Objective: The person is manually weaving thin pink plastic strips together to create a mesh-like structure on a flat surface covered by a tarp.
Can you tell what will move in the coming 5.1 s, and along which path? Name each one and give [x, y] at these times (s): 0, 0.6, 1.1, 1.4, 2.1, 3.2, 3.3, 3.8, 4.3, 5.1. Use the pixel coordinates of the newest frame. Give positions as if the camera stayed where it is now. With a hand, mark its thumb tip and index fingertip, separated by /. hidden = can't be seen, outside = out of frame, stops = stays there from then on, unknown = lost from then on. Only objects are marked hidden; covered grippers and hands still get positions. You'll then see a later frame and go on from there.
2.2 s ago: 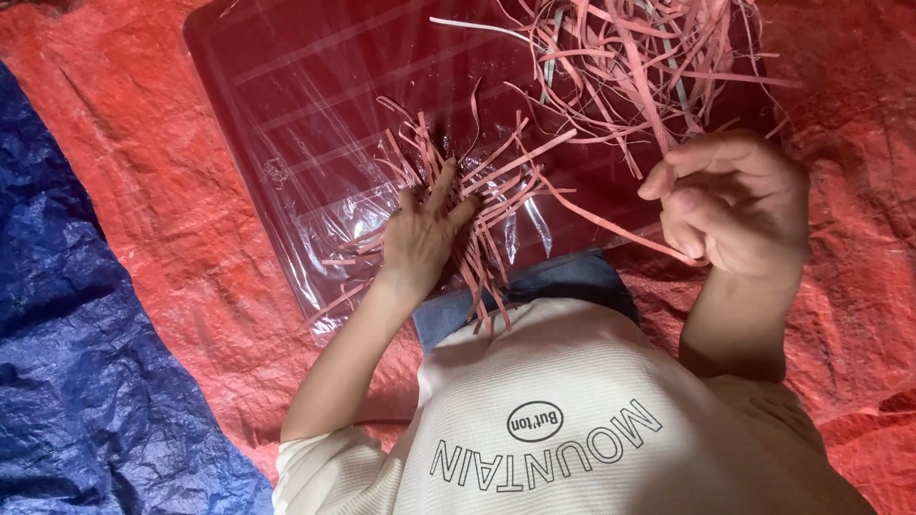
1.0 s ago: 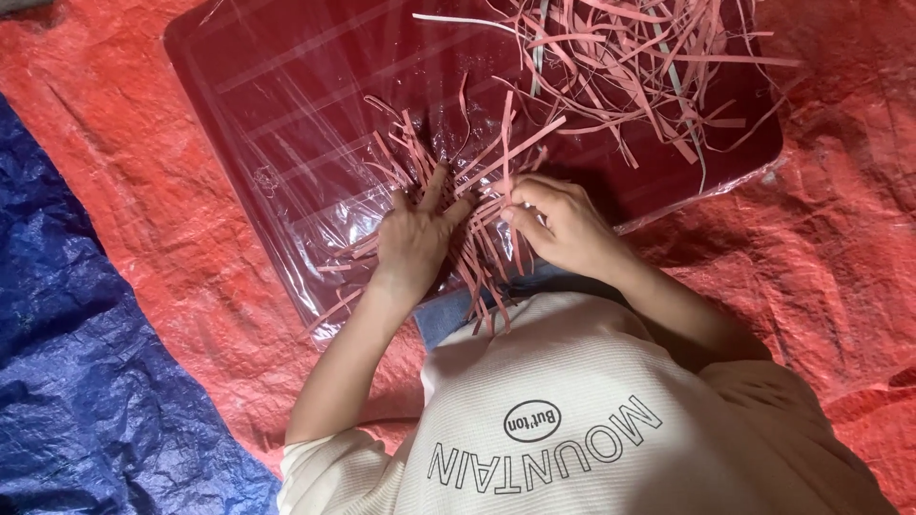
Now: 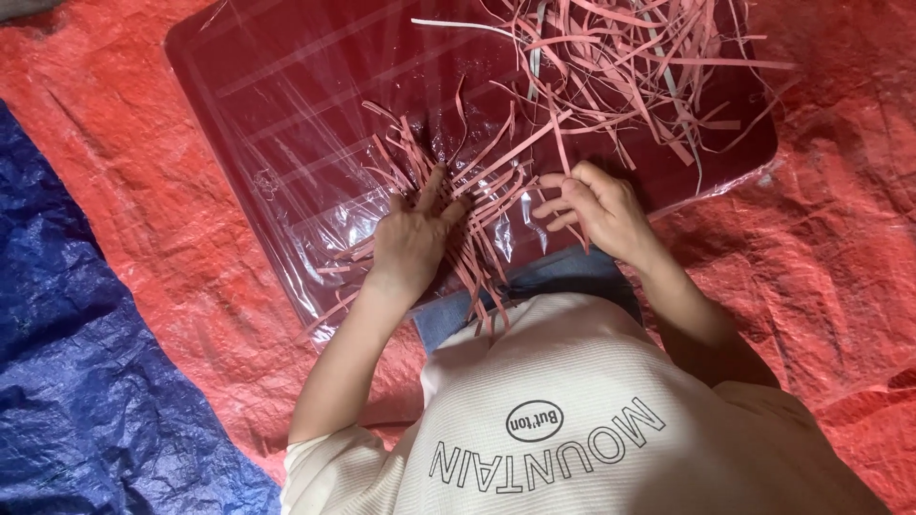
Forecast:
thin pink plastic strip: [568, 177] [563, 171] [555, 172] [561, 179] [565, 174] [546, 161] [544, 159] [512, 146] [520, 149] [528, 159]
left hand: [422, 239]/[461, 208] [487, 212]/[484, 213] [490, 222]/[495, 222] [504, 226]/[498, 217] [491, 225]/[488, 227] [506, 232]/[497, 226] [508, 233]/[492, 229] [486, 216]/[485, 202] [489, 218]/[490, 208] [490, 220]/[486, 212]
right hand: [567, 182]/[566, 199] [563, 181]/[560, 191] [559, 187]/[554, 199] [562, 186]/[556, 199] [568, 182]/[558, 198] [546, 170]/[539, 183] [543, 169]/[536, 183] [513, 158]/[511, 172] [523, 172]/[524, 192] [526, 181]/[514, 195]

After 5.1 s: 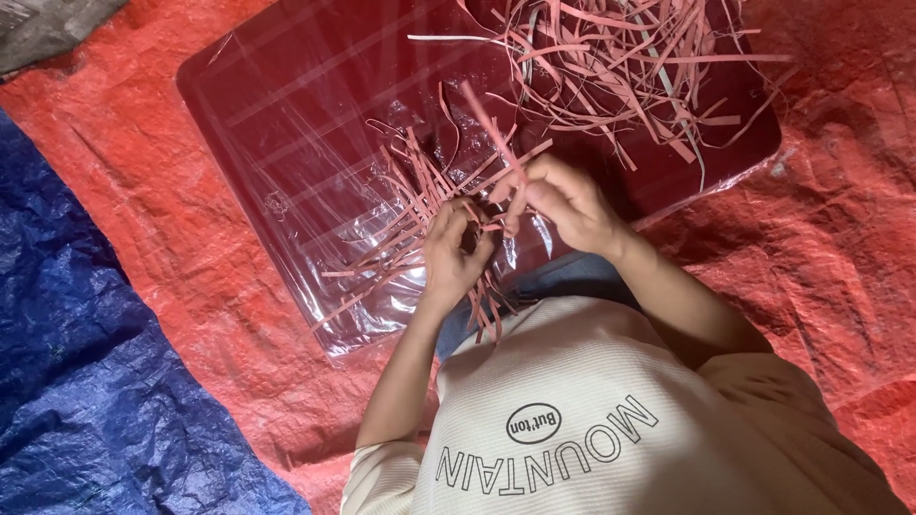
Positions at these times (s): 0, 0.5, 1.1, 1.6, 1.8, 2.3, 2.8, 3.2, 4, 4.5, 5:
thin pink plastic strip: [517, 169] [517, 175] [522, 176] [518, 173] [518, 168] [513, 174] [517, 163] [516, 162] [506, 165] [521, 150] [508, 155]
right hand: [516, 190]/[506, 205] [524, 190]/[522, 193] [525, 185]/[526, 191] [521, 183]/[515, 190] [520, 175]/[511, 183] [513, 188]/[506, 200] [514, 168]/[511, 179] [512, 159]/[506, 170] [504, 178]/[504, 183] [521, 170]/[523, 171] [511, 170]/[509, 173]

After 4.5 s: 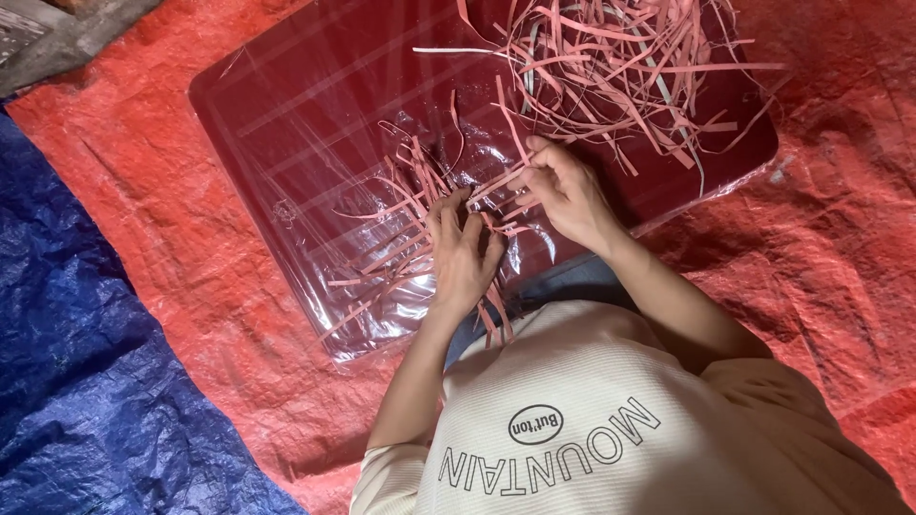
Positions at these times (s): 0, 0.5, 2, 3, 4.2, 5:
thin pink plastic strip: [524, 157] [511, 161] [465, 180] [458, 188] hidden hidden
left hand: [496, 232]/[485, 226] [495, 232]/[488, 226] [494, 230]/[485, 229] [495, 228]/[489, 225] [515, 238]/[499, 233] [515, 243]/[499, 247]
right hand: [524, 176]/[526, 178] [514, 176]/[512, 180] [467, 180]/[454, 159] [461, 187]/[443, 174] stops

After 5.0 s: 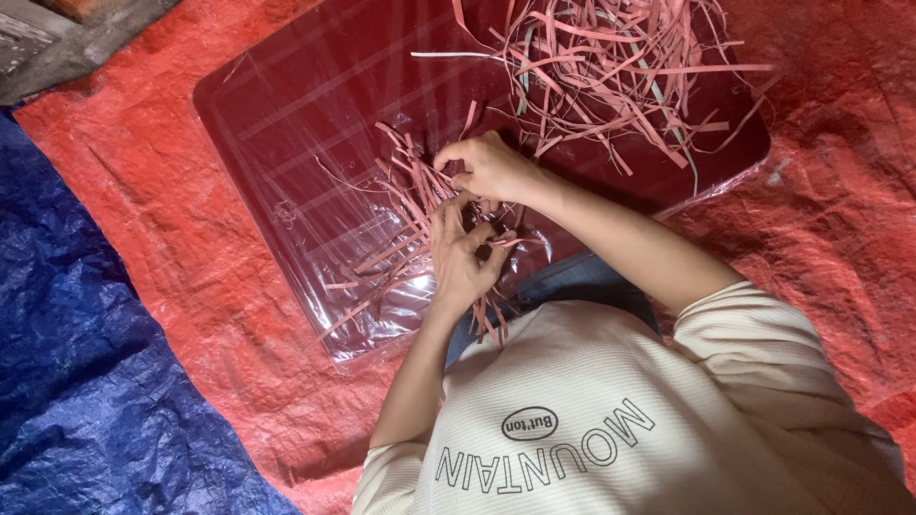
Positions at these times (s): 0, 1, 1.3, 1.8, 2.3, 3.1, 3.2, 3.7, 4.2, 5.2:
left hand: [508, 240]/[493, 245] [493, 255]/[478, 207] [504, 243]/[474, 213] [415, 220]/[392, 202] [417, 227]/[394, 209] [428, 222]/[428, 176] [427, 221]/[429, 175] [428, 215]/[432, 171] [424, 214]/[432, 171] [433, 212]/[437, 173]
right hand: [454, 183]/[436, 174] [454, 188]/[438, 178] [454, 178]/[439, 172] [451, 181]/[436, 176] [450, 177]/[438, 174] [451, 181]/[441, 183] [454, 180]/[443, 183] [459, 199]/[455, 193] [523, 246]/[518, 236] [498, 260]/[480, 246]

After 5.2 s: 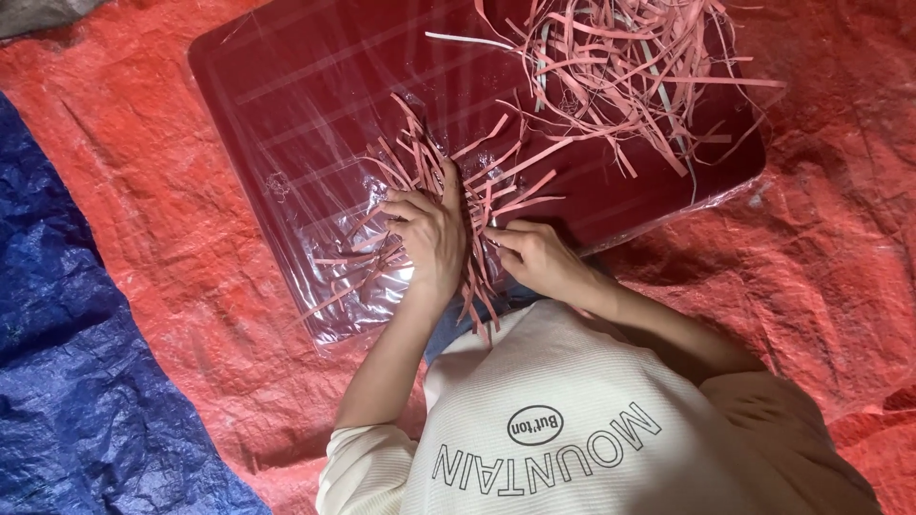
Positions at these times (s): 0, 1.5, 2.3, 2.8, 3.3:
left hand: [438, 197]/[446, 158] [482, 208]/[442, 164] stops
right hand: [499, 252]/[482, 237] [487, 223]/[468, 186] [496, 227]/[468, 199] [474, 240]/[466, 229] [477, 244]/[477, 247]

